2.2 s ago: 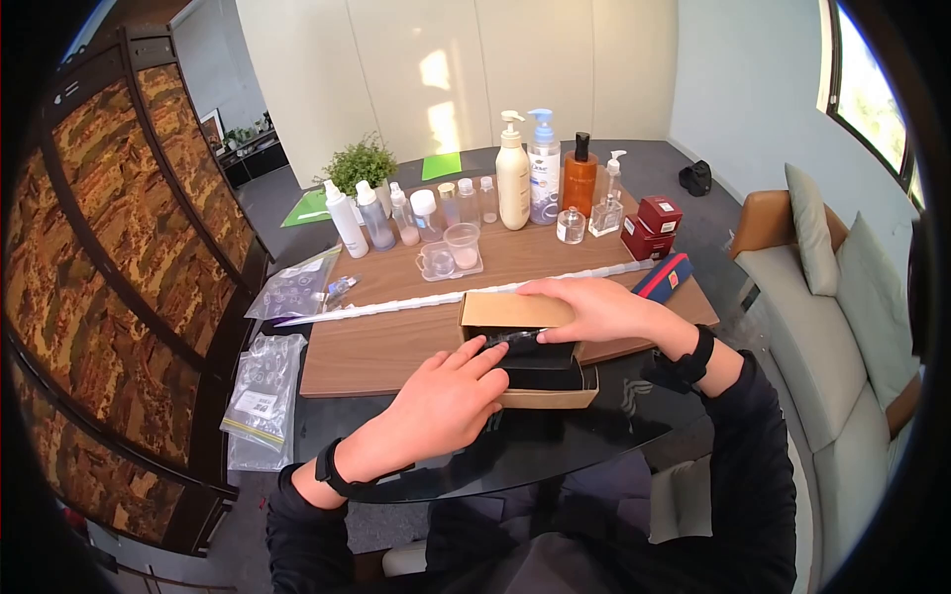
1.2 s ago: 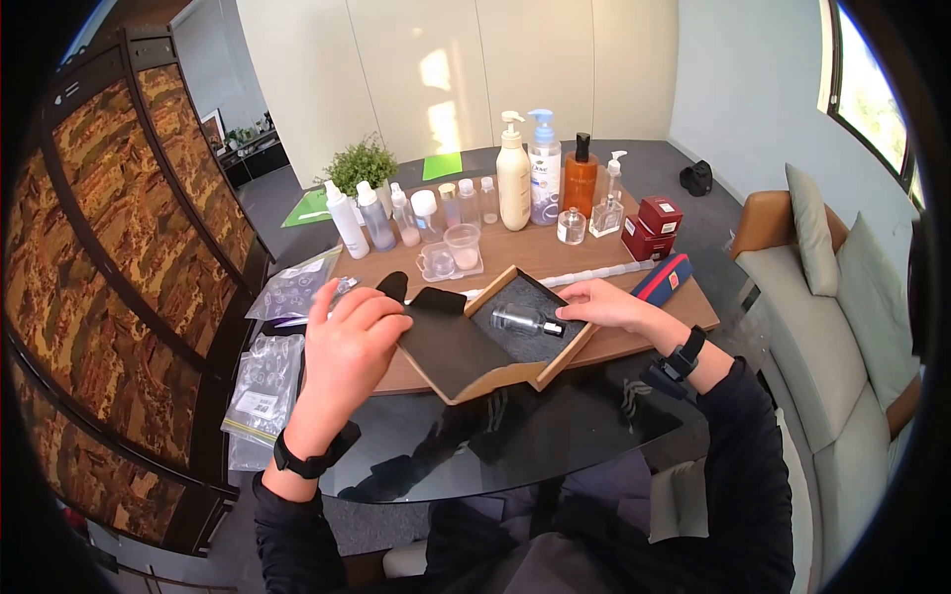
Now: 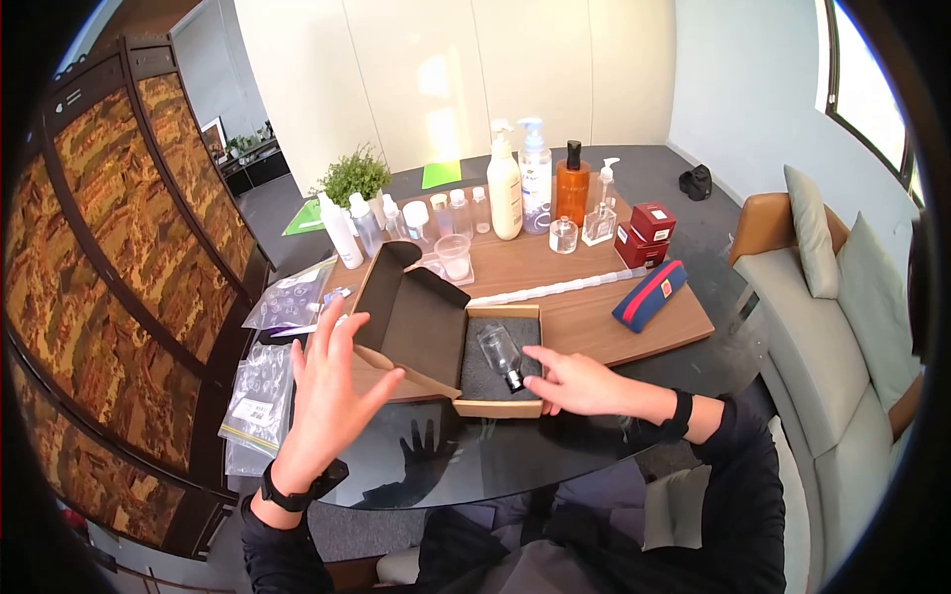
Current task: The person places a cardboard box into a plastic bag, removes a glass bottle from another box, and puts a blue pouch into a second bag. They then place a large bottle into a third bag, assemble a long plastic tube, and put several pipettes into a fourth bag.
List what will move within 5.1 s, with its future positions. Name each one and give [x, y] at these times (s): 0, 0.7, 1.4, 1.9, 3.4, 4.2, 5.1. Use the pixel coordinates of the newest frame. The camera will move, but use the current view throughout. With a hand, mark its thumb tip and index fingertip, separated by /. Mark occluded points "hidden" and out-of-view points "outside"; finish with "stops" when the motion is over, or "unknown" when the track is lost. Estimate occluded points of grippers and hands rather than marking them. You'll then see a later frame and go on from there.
brown cardboard box with black lining: [483, 353] [472, 323] [478, 306] [473, 304] [475, 296] [473, 307] [350, 312]
clear glass perfume bottle with silver top: [501, 356] [501, 356] [501, 356] [466, 334] [468, 335] [478, 311] [560, 237]
left hand: [390, 378]/[361, 318] [386, 279]/[386, 223] [426, 240]/[428, 227] [423, 244]/[424, 231] [416, 240]/[412, 237] [410, 243]/[404, 235] [285, 268]/[283, 252]
right hand: [528, 383]/[528, 355] [457, 403]/[474, 368] [461, 382]/[456, 339] [489, 352]/[476, 328] [466, 358]/[459, 355] [478, 295]/[479, 295] [593, 174]/[583, 194]

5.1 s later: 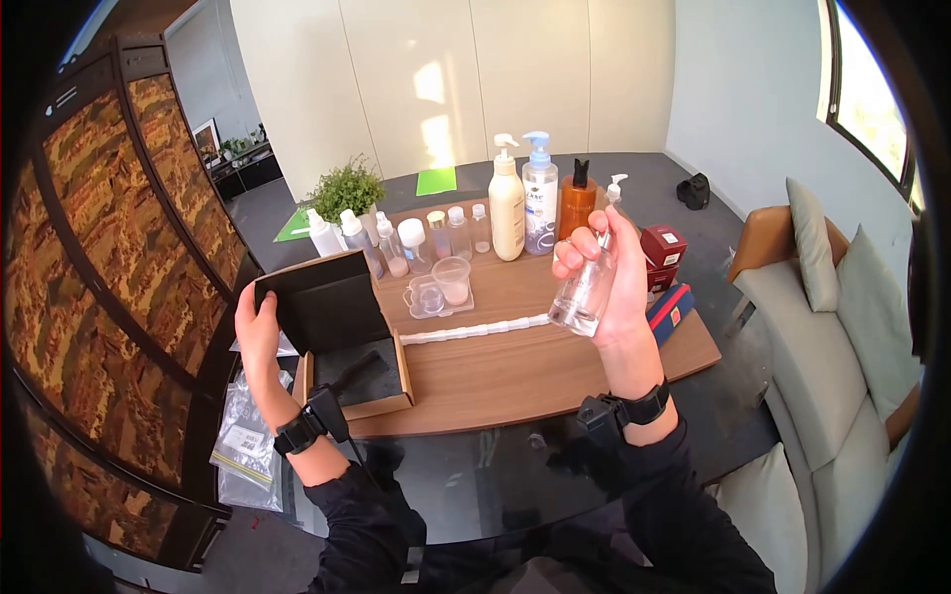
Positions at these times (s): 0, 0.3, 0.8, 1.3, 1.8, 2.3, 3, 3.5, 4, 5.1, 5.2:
brown cardboard box with black lining: [342, 349] [363, 354] [363, 354] [363, 354] [363, 354] [363, 354] [363, 354] [363, 354] [363, 354] [341, 375] [344, 376]
clear glass perfume bottle with silver top: [584, 288] [584, 290] [577, 306] [534, 285] [538, 283] [546, 280] [550, 284] [544, 283] [545, 282] [505, 359] [457, 424]
left hand: [271, 296]/[269, 278] [250, 288]/[231, 248] [567, 352]/[555, 315] [549, 343]/[509, 296] [543, 336]/[516, 295] [541, 332]/[522, 276] [524, 319]/[523, 278] [525, 327]/[546, 307] [528, 328]/[553, 307] [280, 351]/[270, 335] [280, 342]/[272, 332]
right hand: [615, 207]/[604, 231] [615, 207]/[602, 228] [625, 216]/[591, 241] [561, 225]/[513, 238] [554, 232]/[517, 236] [535, 306]/[537, 227] [542, 322]/[543, 231] [557, 299]/[531, 222] [557, 299]/[530, 223] [481, 414]/[476, 331] [433, 474]/[417, 390]

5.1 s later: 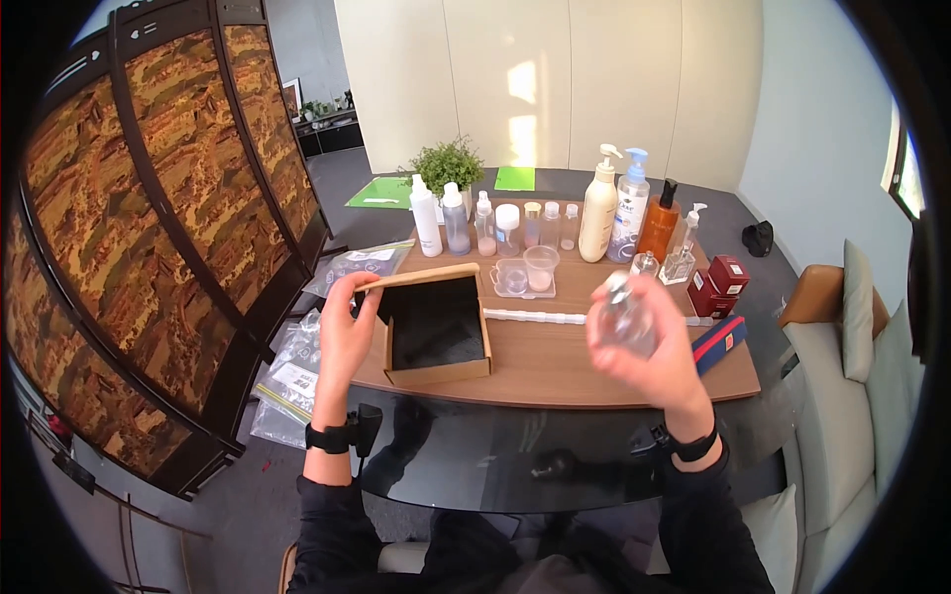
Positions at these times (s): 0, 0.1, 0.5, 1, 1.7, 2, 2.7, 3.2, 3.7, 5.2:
brown cardboard box with black lining: [434, 327] [439, 328] [480, 321] [479, 325] [493, 318] [489, 334] [502, 351] [510, 355] [511, 359] [559, 371]
clear glass perfume bottle with silver top: [623, 319] [580, 365] [512, 354] [488, 368] [484, 375] [490, 369] [509, 362] [509, 362] hidden hidden
left hand: [377, 293]/[370, 277] [382, 284]/[375, 273] [439, 275]/[433, 263] [441, 281]/[442, 268] [442, 284]/[442, 271] [443, 294]/[445, 281] [454, 322]/[443, 296] [447, 349]/[444, 316] [467, 392]/[459, 335] [538, 408]/[518, 336]
right hand: [592, 364]/[597, 296] [538, 414]/[546, 334] [502, 373]/[489, 335] [508, 374]/[473, 363] [470, 392]/[482, 343] [493, 378]/[490, 352] [579, 317]/[566, 312] [582, 285]/[548, 277] [572, 329]/[555, 308] [604, 382]/[604, 353]

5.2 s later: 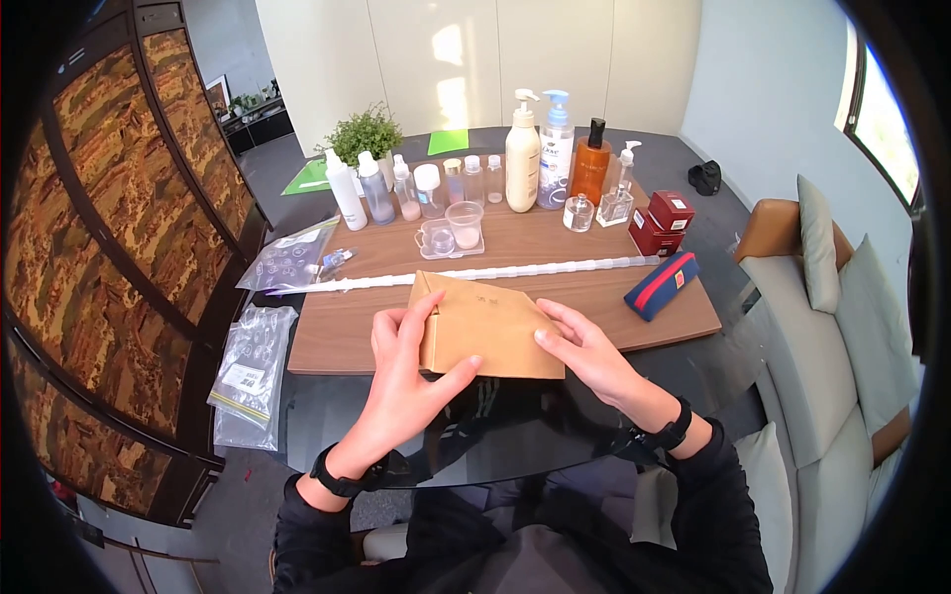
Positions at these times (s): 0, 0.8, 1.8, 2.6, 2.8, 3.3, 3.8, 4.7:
brown cardboard box with black lining: [484, 330] [481, 329] [486, 310] [484, 311] stops
left hand: [467, 372]/[433, 297] [417, 352]/[430, 307] [450, 335]/[431, 278] [414, 286]/[416, 275] [418, 272]/[428, 266] [420, 274]/[429, 267] [430, 314]/[436, 284] [445, 350]/[422, 275]
right hand: [538, 335]/[537, 304] [532, 367]/[535, 297] [519, 286]/[523, 257] [546, 271]/[550, 249] [541, 260]/[531, 244] [538, 266]/[530, 258] [539, 303]/[532, 268] [535, 342]/[533, 275]

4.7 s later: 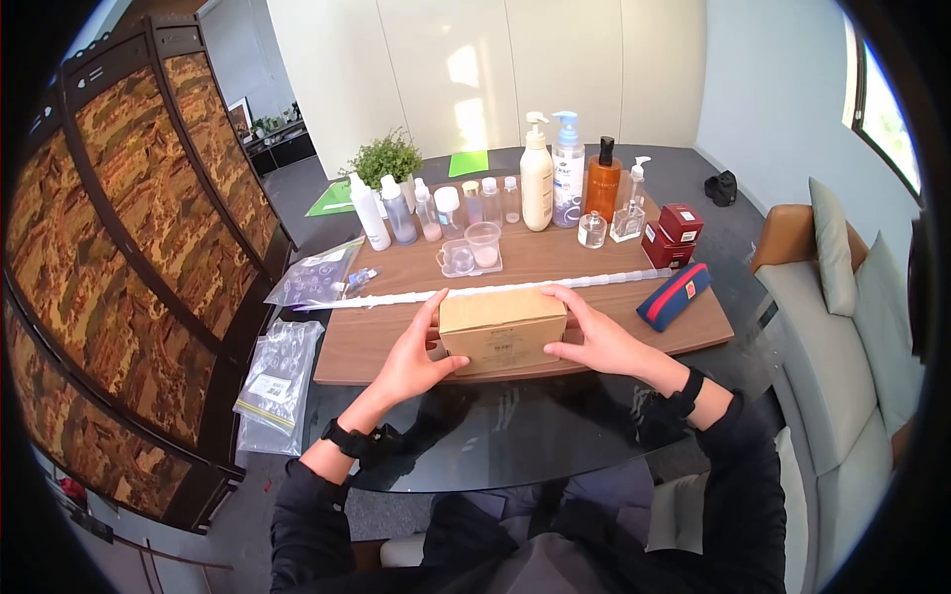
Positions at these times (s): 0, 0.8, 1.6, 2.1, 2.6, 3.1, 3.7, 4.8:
brown cardboard box with black lining: [504, 330] [524, 344] [526, 356] [523, 364] [520, 366] [499, 421] [279, 371] [270, 379]
left hand: [464, 360]/[442, 291] [450, 359]/[438, 290] [455, 399]/[447, 301] [467, 360]/[452, 312] [469, 374]/[441, 305] [461, 401]/[444, 340] [249, 376]/[246, 351] [254, 383]/[253, 379]
right hand: [549, 352]/[545, 289] [578, 348]/[580, 280] [587, 386]/[597, 343] [589, 388]/[576, 390] [594, 363]/[570, 347] [548, 414]/[533, 373] [567, 384]/[548, 378] [649, 369]/[632, 368]

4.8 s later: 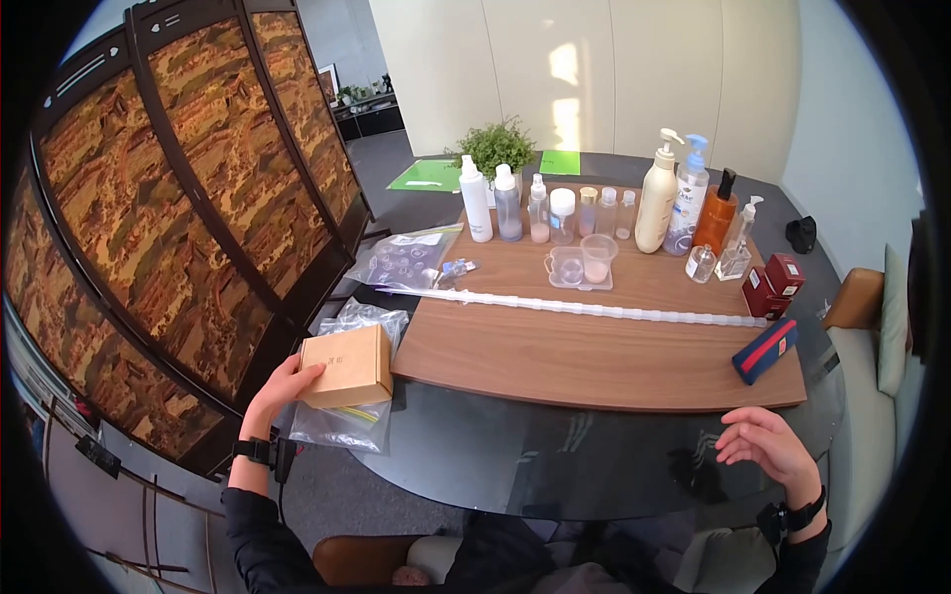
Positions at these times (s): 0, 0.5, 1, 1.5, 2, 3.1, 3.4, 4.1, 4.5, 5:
clear zip bag with white label and yellow-green seal: [404, 258] [404, 258] [411, 255] [473, 259] [624, 372] [595, 392] [602, 396] [636, 390] [643, 395] [629, 390]
left hand: [321, 365]/[319, 357] [315, 324]/[301, 297] [371, 271]/[361, 251] [396, 261]/[391, 255] [516, 349]/[541, 347] [648, 455]/[638, 446] [653, 445]/[636, 434] [596, 374]/[580, 378] [608, 408]/[591, 417] [597, 395]/[581, 403]
right hand: [744, 426]/[728, 421] [757, 430]/[742, 424] [783, 456]/[773, 448] [748, 440]/[732, 432] [711, 405]/[695, 388] [656, 428]/[640, 429] [656, 437]/[640, 439] [670, 457]/[670, 464] [746, 396]/[750, 384] [784, 364]/[778, 331]

